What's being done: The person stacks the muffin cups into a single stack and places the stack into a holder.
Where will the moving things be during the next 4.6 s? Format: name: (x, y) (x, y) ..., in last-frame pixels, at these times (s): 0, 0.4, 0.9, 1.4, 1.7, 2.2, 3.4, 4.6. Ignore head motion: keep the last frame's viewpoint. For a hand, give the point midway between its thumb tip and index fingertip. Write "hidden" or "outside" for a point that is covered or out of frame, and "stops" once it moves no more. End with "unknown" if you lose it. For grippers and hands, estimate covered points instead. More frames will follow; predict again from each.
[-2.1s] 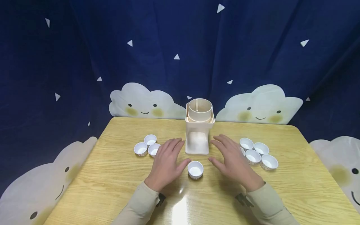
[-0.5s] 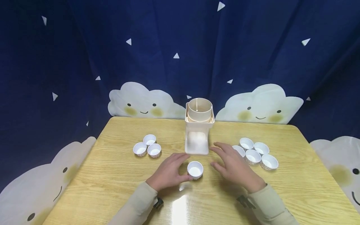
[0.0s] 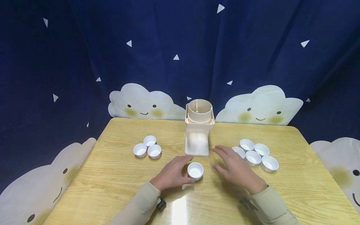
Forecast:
right hand: (214, 157) (214, 157) (214, 158) (214, 160) (214, 160) (217, 160) (235, 156) (264, 153)

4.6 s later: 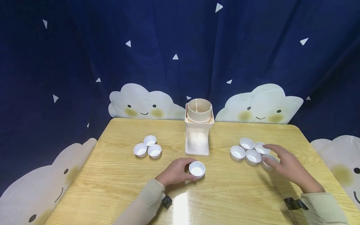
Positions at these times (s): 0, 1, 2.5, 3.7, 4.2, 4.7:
white muffin cup: (269, 162) (269, 162) (271, 163) (275, 159) (274, 153) (266, 155)
right hand: (264, 151) (272, 158) (271, 163) (276, 159) (275, 153) (267, 154)

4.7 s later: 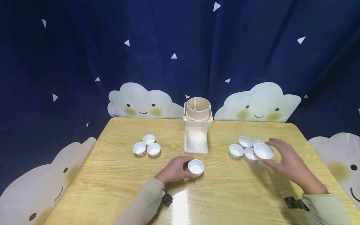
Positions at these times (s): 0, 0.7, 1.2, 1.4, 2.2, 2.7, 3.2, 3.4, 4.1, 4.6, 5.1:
white muffin cup: (263, 152) (239, 152) (234, 153) (233, 153) (222, 154) (215, 155) (209, 156) (207, 156) (200, 160) (198, 162) (198, 164)
right hand: (265, 152) (242, 152) (236, 154) (235, 153) (224, 154) (218, 155) (212, 155) (210, 155) (204, 159) (201, 161) (201, 163)

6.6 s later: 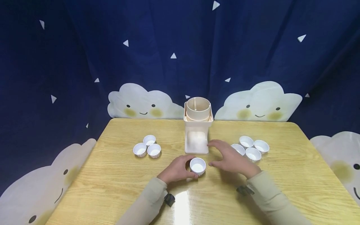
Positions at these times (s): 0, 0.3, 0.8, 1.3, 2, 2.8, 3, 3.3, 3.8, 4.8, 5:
right hand: (210, 154) (222, 145) (238, 139) (252, 138) (267, 141) (264, 146) (262, 146) (261, 146) (262, 147) (264, 147) (265, 147)

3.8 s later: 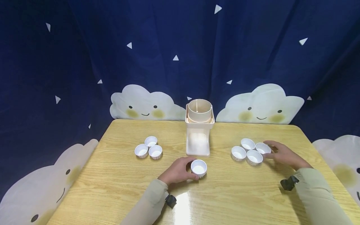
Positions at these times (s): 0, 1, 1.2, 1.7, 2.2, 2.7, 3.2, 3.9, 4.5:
white muffin cup: (263, 149) (265, 149) (267, 149) (270, 144) (265, 140) (259, 140) (253, 140) (239, 145) (229, 149)
right hand: (263, 149) (265, 150) (267, 149) (270, 144) (265, 140) (260, 140) (255, 140) (241, 146) (232, 149)

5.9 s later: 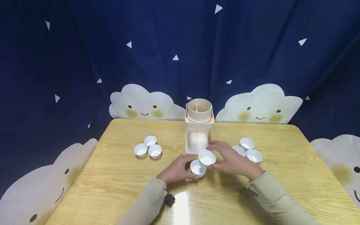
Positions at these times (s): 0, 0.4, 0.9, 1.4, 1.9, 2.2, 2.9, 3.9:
white muffin cup: (207, 158) (201, 162) (198, 165) stops
right hand: (209, 158) (204, 162) (201, 165) (201, 166) (201, 163) (203, 162) (212, 156) (241, 145)

